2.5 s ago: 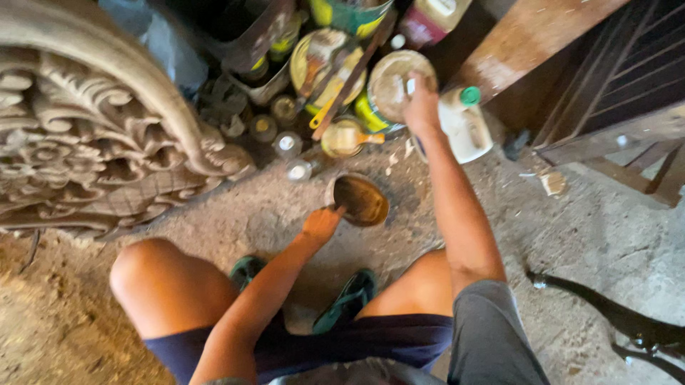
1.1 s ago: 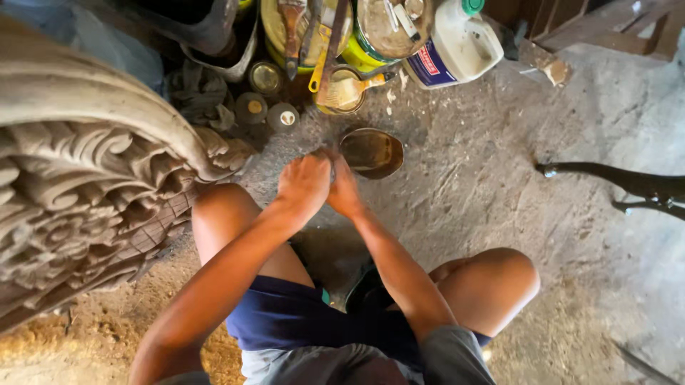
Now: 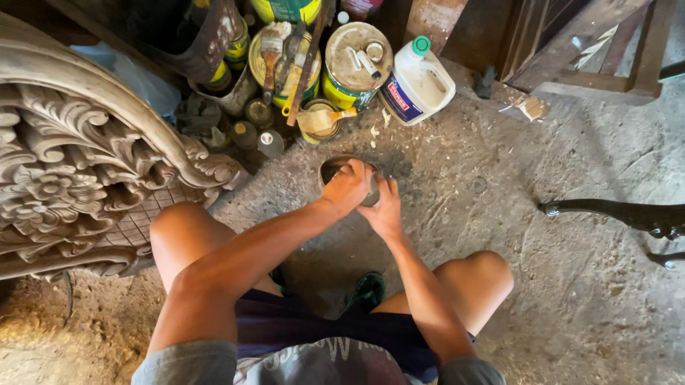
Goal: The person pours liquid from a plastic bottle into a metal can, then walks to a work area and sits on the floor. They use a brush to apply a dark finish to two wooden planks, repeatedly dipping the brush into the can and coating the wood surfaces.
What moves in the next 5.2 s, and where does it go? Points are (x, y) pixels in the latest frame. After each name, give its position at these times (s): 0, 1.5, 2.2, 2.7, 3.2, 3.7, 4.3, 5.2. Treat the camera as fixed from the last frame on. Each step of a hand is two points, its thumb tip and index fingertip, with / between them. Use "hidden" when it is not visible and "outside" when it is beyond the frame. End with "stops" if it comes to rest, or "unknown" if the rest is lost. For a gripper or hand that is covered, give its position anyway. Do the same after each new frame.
small clear bottle: (368, 190) (381, 196) (381, 191) (376, 189) (380, 195) (390, 195) (387, 196) (372, 193)
small white bottle cap: hidden hidden (274, 116) (262, 108) (268, 113) (275, 113) (279, 116) (336, 167)
left hand: (358, 176)/(357, 165) (301, 131)/(304, 125) (275, 112)/(275, 106) (260, 105)/(265, 108) (276, 116)/(269, 107) (283, 118)/(278, 106) (285, 122)/(279, 108) (336, 178)/(336, 159)
right hand: (357, 205)/(375, 175) (374, 208)/(387, 180) (386, 214)/(390, 182) (378, 208)/(381, 177) (386, 214)/(386, 183) (395, 215)/(396, 183) (394, 216)/(395, 184) (361, 205)/(375, 177)

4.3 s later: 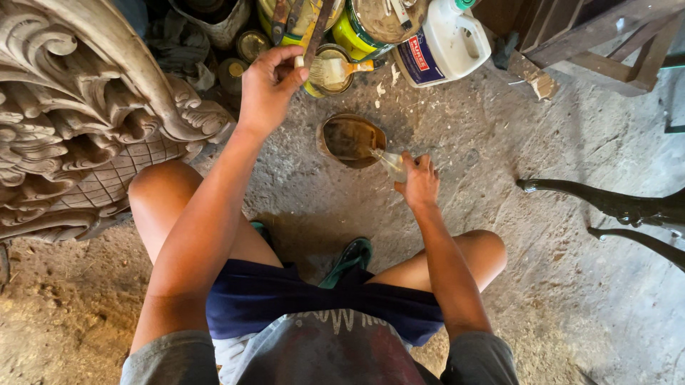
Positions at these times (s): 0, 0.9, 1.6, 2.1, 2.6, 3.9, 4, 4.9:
small clear bottle: (392, 164) (384, 163) (265, 136) (278, 134) (277, 139) (281, 135) stops
small white bottle cap: (299, 62) (361, 135) hidden hidden (276, 139) stops
white marker with black cap: (400, 13) (400, 13) (400, 13) (400, 13) (400, 13) (422, 16) (399, 57) (409, 68)
thin dark-handled brush: (295, 13) (295, 13) (295, 13) (295, 13) (295, 13) (295, 13) (295, 13) (386, 43)
left hand: (307, 72)/(300, 51) (360, 147)/(364, 125) (262, 145)/(267, 130) (269, 152)/(276, 131) (279, 148)/(278, 130) (306, 166)/(299, 149) (314, 169)/(305, 156) (325, 148)/(313, 152)
right hand: (398, 187)/(404, 153) (372, 175)/(393, 146) (270, 150)/(279, 118) (277, 150)/(284, 121) (276, 150)/(275, 120) (419, 35)/(422, 33) (407, 54)/(408, 56) (391, 54)/(402, 45)

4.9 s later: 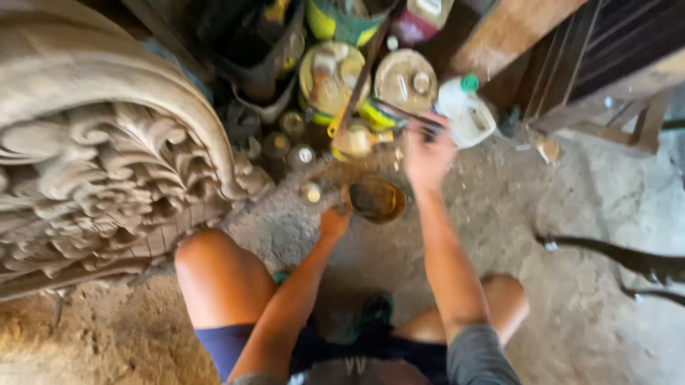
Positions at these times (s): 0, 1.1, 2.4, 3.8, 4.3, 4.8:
oval dark-stained can: (376, 199) (390, 203) outside outside outside outside
white marker with black cap: (427, 134) (484, 217) hidden hidden hidden hidden
thin dark-handled brush: (407, 114) (387, 197) outside outside outside outside
left hand: (349, 199)/(338, 202) (358, 204)/(348, 206) outside outside outside outside
right hand: (412, 123)/(420, 116) (476, 205)/(488, 203) outside outside outside outside

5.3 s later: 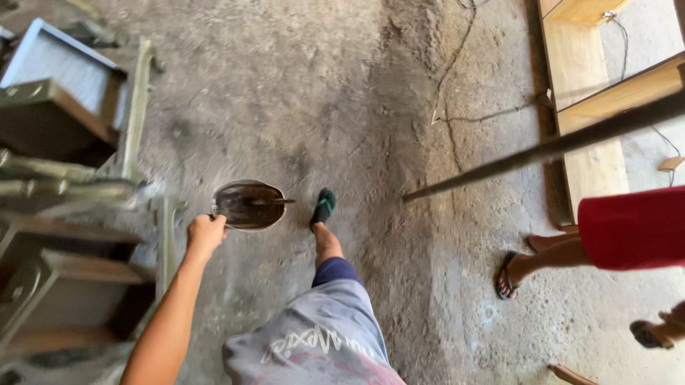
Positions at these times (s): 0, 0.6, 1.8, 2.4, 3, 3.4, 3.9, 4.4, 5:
oval dark-stained can: (249, 205) outside outside outside outside outside outside outside outside
thin dark-handled brush: (270, 201) outside outside outside outside outside outside outside outside
left hand: (222, 219)/(223, 234) outside outside outside outside outside outside outside outside
right hand: (390, 332)/(391, 341) outside outside outside outside outside outside outside outside

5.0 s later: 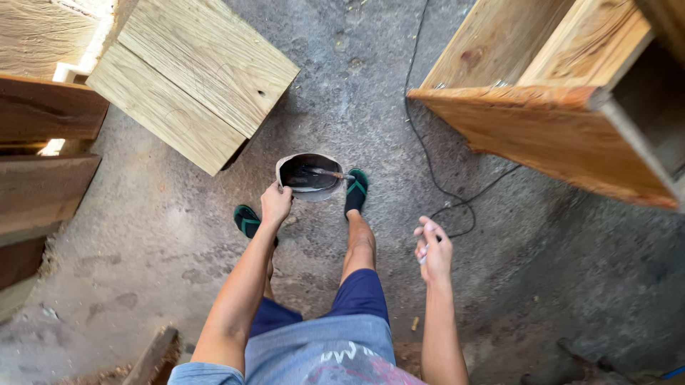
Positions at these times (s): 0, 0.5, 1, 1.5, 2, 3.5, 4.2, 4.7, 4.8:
oval dark-stained can: (309, 176) (319, 144) stops
white marker with black cap: (427, 252) (359, 181) (324, 132) (306, 84) (313, 79) hidden hidden hidden hidden
thin dark-handled brush: (331, 173) (333, 144) (333, 150) stops
narrow light wooden plank: (166, 107) (166, 107) (166, 107) (166, 107) (187, 106) (152, 114) (189, 112) (190, 101) (189, 102)
wide wooden plank with knot hole: (209, 59) (209, 59) (209, 59) (223, 54) (231, 50) (249, 51) (251, 47) (256, 42) (255, 41)
left hand: (286, 188)/(285, 184) (303, 149)/(300, 148) (313, 150)/(308, 152) (213, 165)/(232, 162) (222, 161)/(223, 163) (198, 175)/(176, 164) (234, 164)/(205, 164) (236, 163)/(200, 154) (236, 164)/(200, 154)
right hand: (429, 224)/(422, 219) (351, 172)/(350, 166) (312, 126)/(313, 119) (288, 77)/(306, 70) (299, 75)/(305, 72) (299, 118)/(291, 105) (283, 126)/(282, 111) (291, 112)/(284, 102) (290, 113)/(283, 103)

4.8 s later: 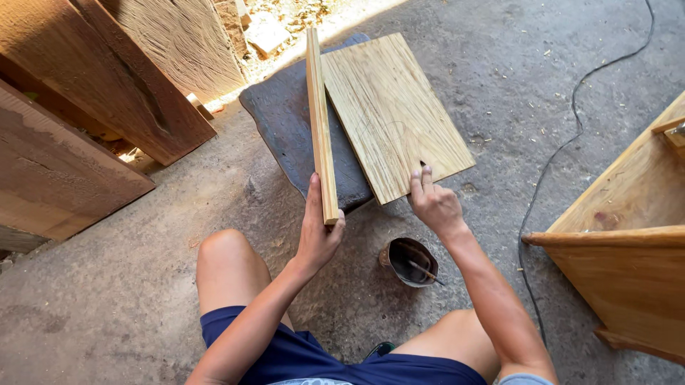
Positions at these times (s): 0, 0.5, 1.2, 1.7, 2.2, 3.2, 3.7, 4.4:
white marker with black cap: hidden hidden (501, 278) (444, 277) (475, 296) (494, 192) (414, 102) (395, 105)
thin dark-handled brush: (426, 272) (426, 272) (426, 272) (426, 266) (449, 283) (422, 176) (374, 88) (361, 111)
narrow light wooden plank: (321, 126) (314, 126) (325, 141) (318, 166) (302, 146) (276, 133) (295, 155) (289, 152)
wide wooden plank with knot hole: (398, 115) (399, 118) (397, 154) stops
left hand: (339, 215)/(311, 176) (337, 219)/(306, 177) (314, 294)/(271, 254) (342, 232)/(298, 199) (319, 213)/(310, 206) (246, 240)/(260, 203) (273, 267)/(282, 231) (267, 263)/(276, 225)
right hand: (420, 186)/(419, 171) (433, 188)/(435, 169) (485, 278)/(491, 267) (429, 275)/(433, 264) (465, 286)/(464, 286) (467, 174)/(459, 174) (395, 87)/(395, 89) (372, 95)/(375, 104)

